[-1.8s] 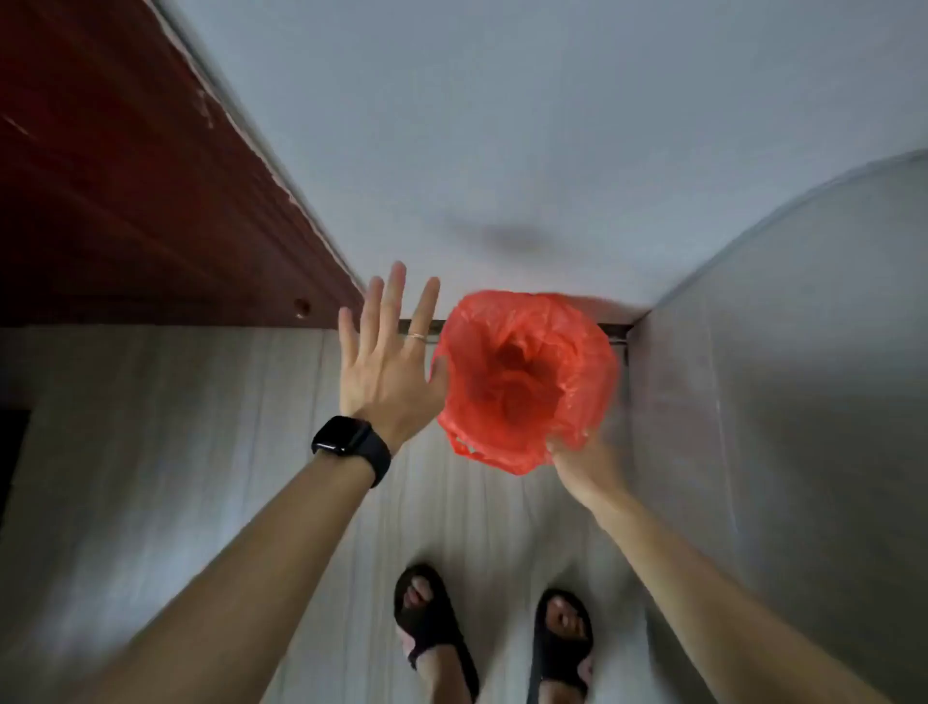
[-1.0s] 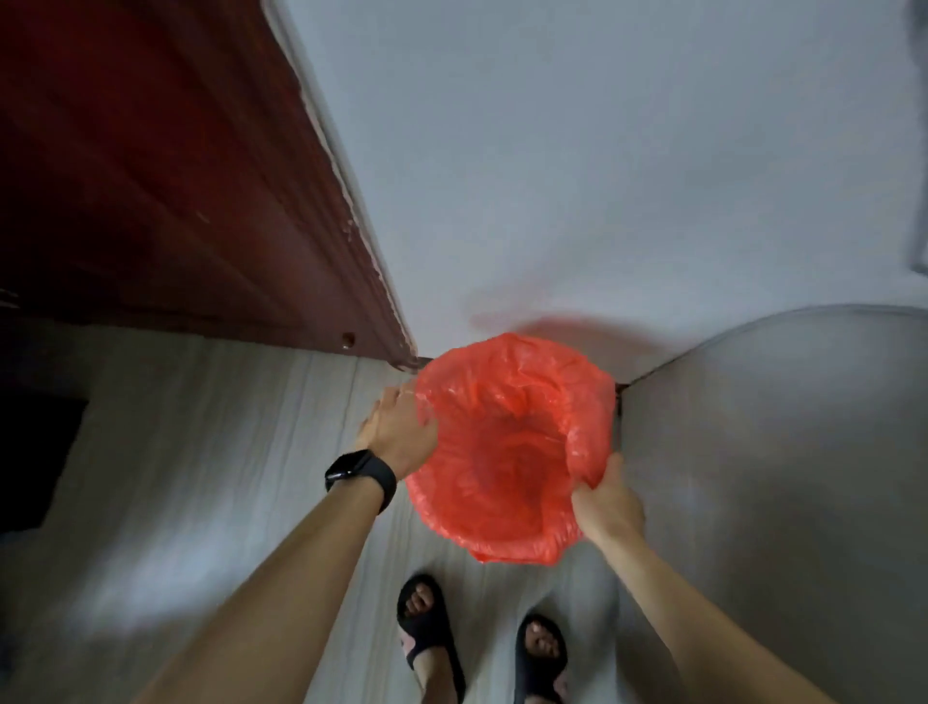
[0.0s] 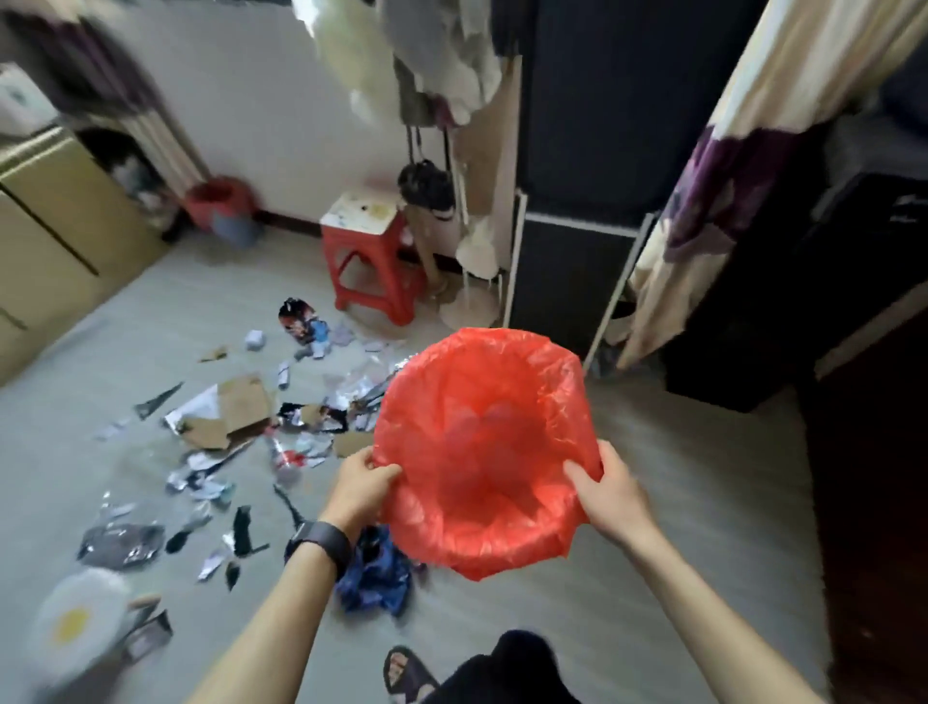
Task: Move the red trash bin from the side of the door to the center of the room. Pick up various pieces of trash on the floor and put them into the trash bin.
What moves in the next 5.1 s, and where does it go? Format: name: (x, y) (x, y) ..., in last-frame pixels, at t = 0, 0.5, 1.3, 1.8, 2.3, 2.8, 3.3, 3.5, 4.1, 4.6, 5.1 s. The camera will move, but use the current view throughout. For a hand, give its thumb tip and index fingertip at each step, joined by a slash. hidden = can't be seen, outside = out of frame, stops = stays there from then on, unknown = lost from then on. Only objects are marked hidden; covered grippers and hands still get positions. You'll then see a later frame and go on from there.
trash bin with red bag liner: (486, 450) (218, 361) outside outside outside outside outside outside (6, 354) (38, 361) (45, 418)
left hand: (398, 478)/(398, 474) (174, 425)/(175, 424) outside outside outside outside outside outside outside (20, 386)/(30, 396) (92, 430)/(110, 415)
right hand: (567, 463)/(570, 451) (304, 370)/(324, 359) (67, 436)/(94, 432) (26, 383)/(55, 383) outside outside outside outside (70, 398)/(86, 395) (123, 407)/(131, 396) (136, 415)/(145, 402)

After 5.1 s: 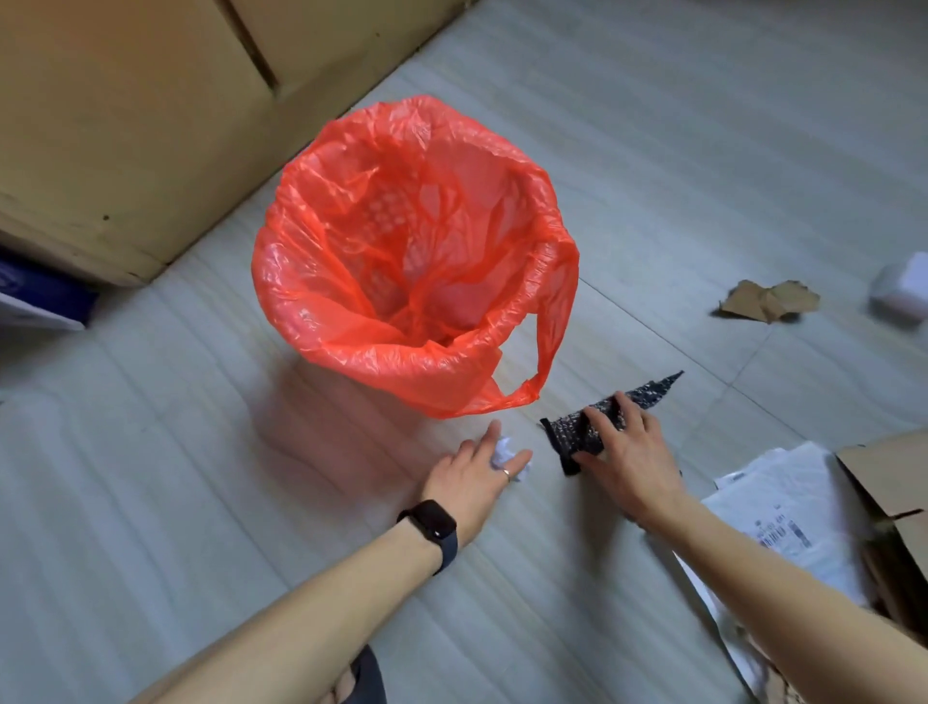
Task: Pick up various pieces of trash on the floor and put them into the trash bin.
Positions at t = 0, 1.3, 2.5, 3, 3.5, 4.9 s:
black patterned triangular wrapper: (609, 417) (491, 490) (491, 490) (491, 490) (491, 490) hidden
small crumpled black scrap: (661, 489) (661, 489) (654, 465) (604, 534) (721, 556) hidden
white padded mailer with blue logo: (783, 530) (783, 530) (783, 530) (764, 553) (874, 659) outside
left hand: (478, 482)/(522, 444) (449, 401)/(408, 382) (647, 547)/(685, 488) (615, 586)/(626, 566) (804, 659)/(792, 627) unknown
right hand: (579, 457)/(589, 410) (500, 330)/(501, 302) (771, 647)/(785, 574) (708, 616)/(763, 567) outside unknown

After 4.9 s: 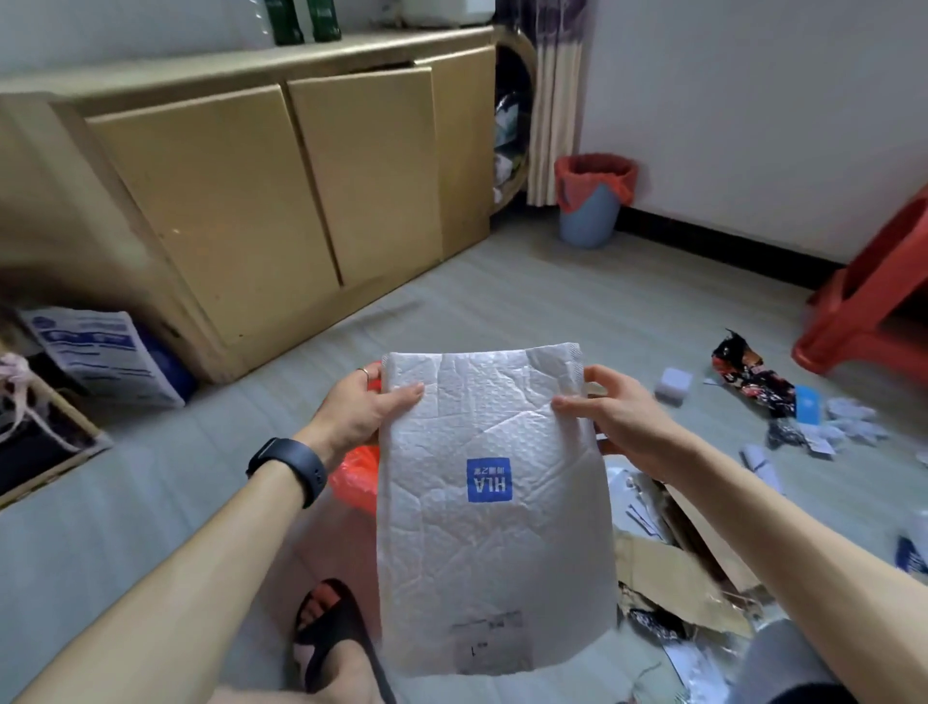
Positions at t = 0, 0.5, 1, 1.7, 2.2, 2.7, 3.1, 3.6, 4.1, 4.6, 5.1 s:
white padded mailer with blue logo: (493, 505) (513, 520) (474, 507) (476, 471) (462, 482) (478, 461) (478, 462) (488, 430) (446, 407) (416, 410) (410, 468)
left hand: (424, 386)/(420, 376) (396, 388)/(411, 387) (425, 421)/(422, 386) (407, 365)/(428, 367) (424, 380)/(426, 391) (415, 394)/(414, 364) (424, 403)/(424, 383) (425, 369)/(445, 401) (401, 413)/(404, 368) (360, 445)/(341, 401) (355, 462)/(339, 413)
right hand: (552, 403)/(557, 386) (564, 390)/(554, 382) (533, 414)/(538, 397) (548, 381)/(540, 369) (568, 401)/(524, 397) (532, 396)/(530, 369) (546, 411)/(525, 389) (541, 410)/(535, 371) (503, 393)/(488, 383) (444, 404)/(430, 378) (419, 484)/(428, 481)

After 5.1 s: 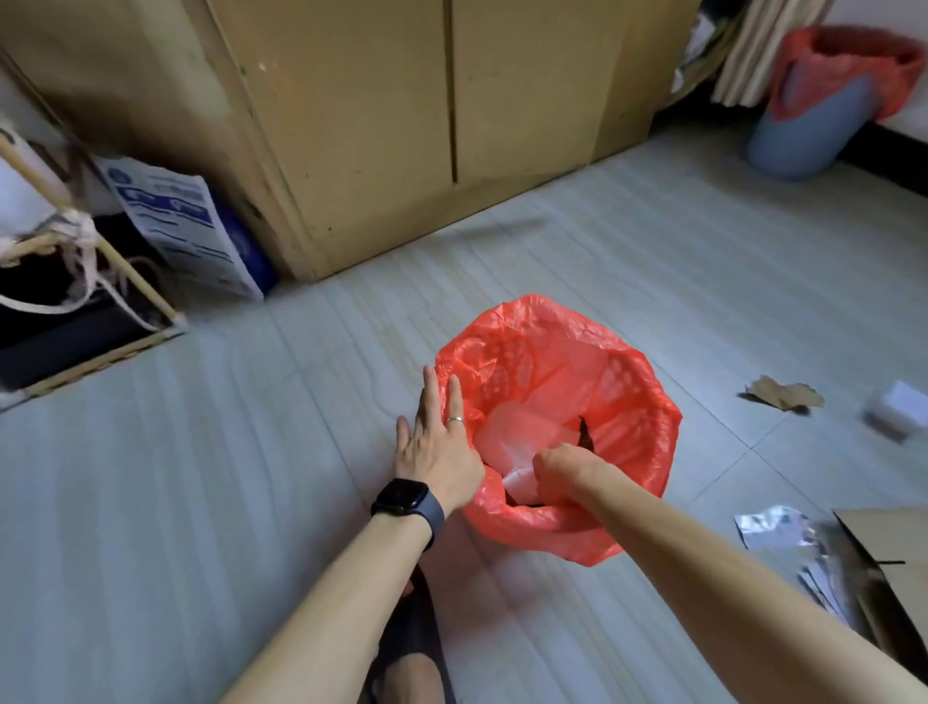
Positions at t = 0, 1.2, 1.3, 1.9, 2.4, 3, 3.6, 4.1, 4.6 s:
white padded mailer with blue logo: (518, 450) (543, 448) (543, 448) (543, 448) (543, 448) (543, 448) (543, 448) hidden hidden
small white printed card: (776, 528) (776, 528) (776, 528) (760, 532) (719, 537) (762, 363) (522, 404) (554, 448) (554, 448)
shiny white plastic packaging: hidden (885, 613) (885, 613) (842, 549) (878, 611) outside (682, 477) (719, 482) outside
flattened brown cardboard box: (889, 566) outside outside outside stops
left hand: (461, 445)/(448, 373) (868, 624)/(861, 561) (833, 600)/(830, 547) (711, 575)/(720, 558) (727, 542)/(723, 538) (779, 401)/(779, 385) (532, 433)/(527, 427) (559, 419)/(561, 390) outside
right hand: (534, 484)/(541, 476) outside outside (846, 595)/(846, 595) (889, 610)/(874, 589) outside (625, 358)/(665, 385) (734, 353)/(751, 366) outside

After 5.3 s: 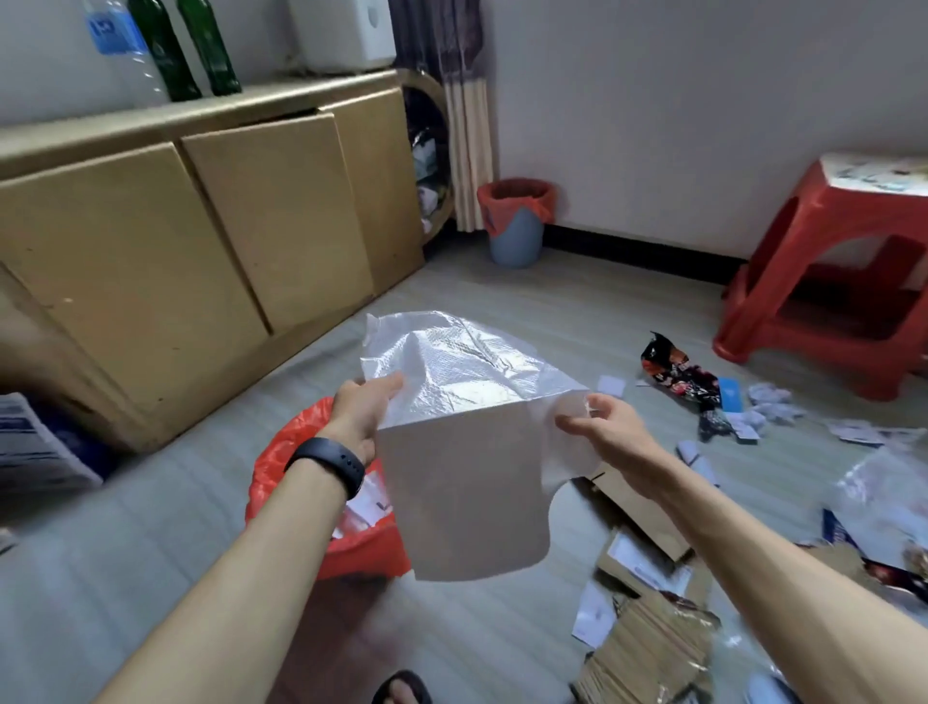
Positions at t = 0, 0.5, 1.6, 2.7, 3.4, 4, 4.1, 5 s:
shiny white plastic packaging: (471, 440) (500, 458) (497, 488) (497, 412) (466, 458) (486, 497) (492, 475) (513, 465)
left hand: (412, 370)/(396, 381) (444, 440)/(447, 429) (479, 448)/(491, 413) (432, 418)/(437, 403) (424, 448)/(422, 427) (489, 473)/(499, 438) (460, 459)/(465, 440) (484, 478)/(481, 474)
right hand: (556, 425)/(560, 415) (564, 405)/(571, 407) (519, 447)/(527, 412) (552, 409)/(550, 395) (532, 457)/(542, 452) (525, 457)/(531, 448) (538, 451)/(544, 437) (550, 412)/(555, 385)

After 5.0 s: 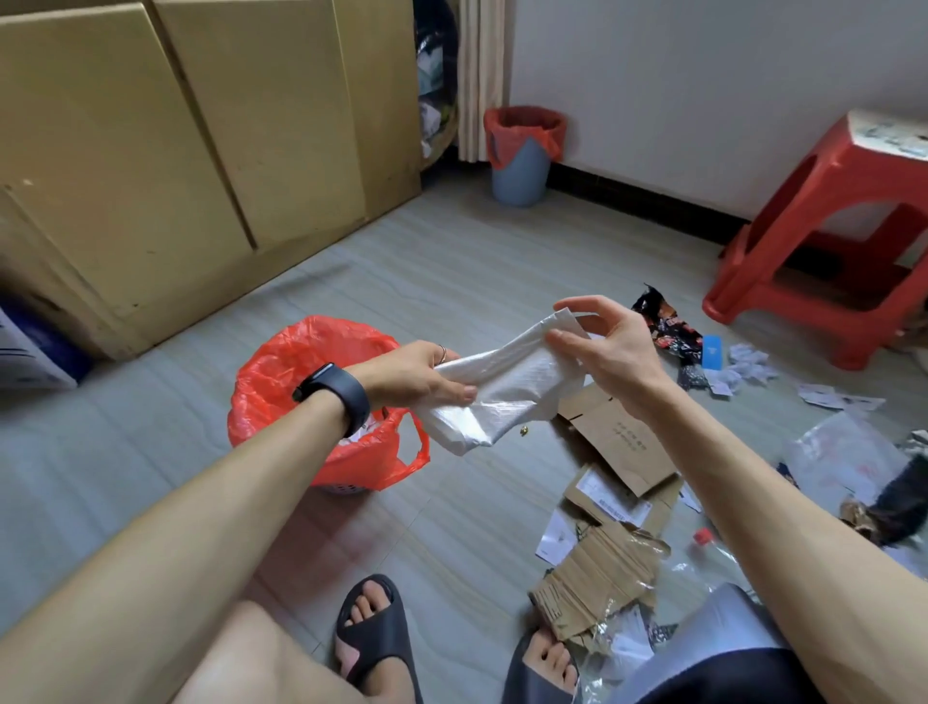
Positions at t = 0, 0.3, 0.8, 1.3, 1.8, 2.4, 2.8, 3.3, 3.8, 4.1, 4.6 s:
shiny white plastic packaging: (505, 383) (475, 355) (431, 346) (435, 368) (452, 385) (411, 356) (301, 353) (341, 411) (324, 391) (298, 366) (307, 386)
left hand: (475, 395)/(471, 391) (435, 362)/(436, 363) (413, 367)/(418, 344) (427, 382)/(451, 362) (449, 395)/(474, 369) (414, 363)/(423, 339) (300, 375)/(315, 345) (353, 433)/(340, 396) (342, 414)/(333, 381) (362, 394)/(362, 366) (555, 408)/(554, 378)
right hand: (548, 335)/(555, 309) (506, 350)/(520, 343) (464, 395)/(448, 367) (465, 377)/(459, 360) (470, 383)/(474, 365) (452, 368)/(446, 349) (399, 395)/(408, 370) (359, 418)/(370, 414) (354, 413)/(363, 404) (398, 400)/(408, 390) (644, 416)/(652, 414)

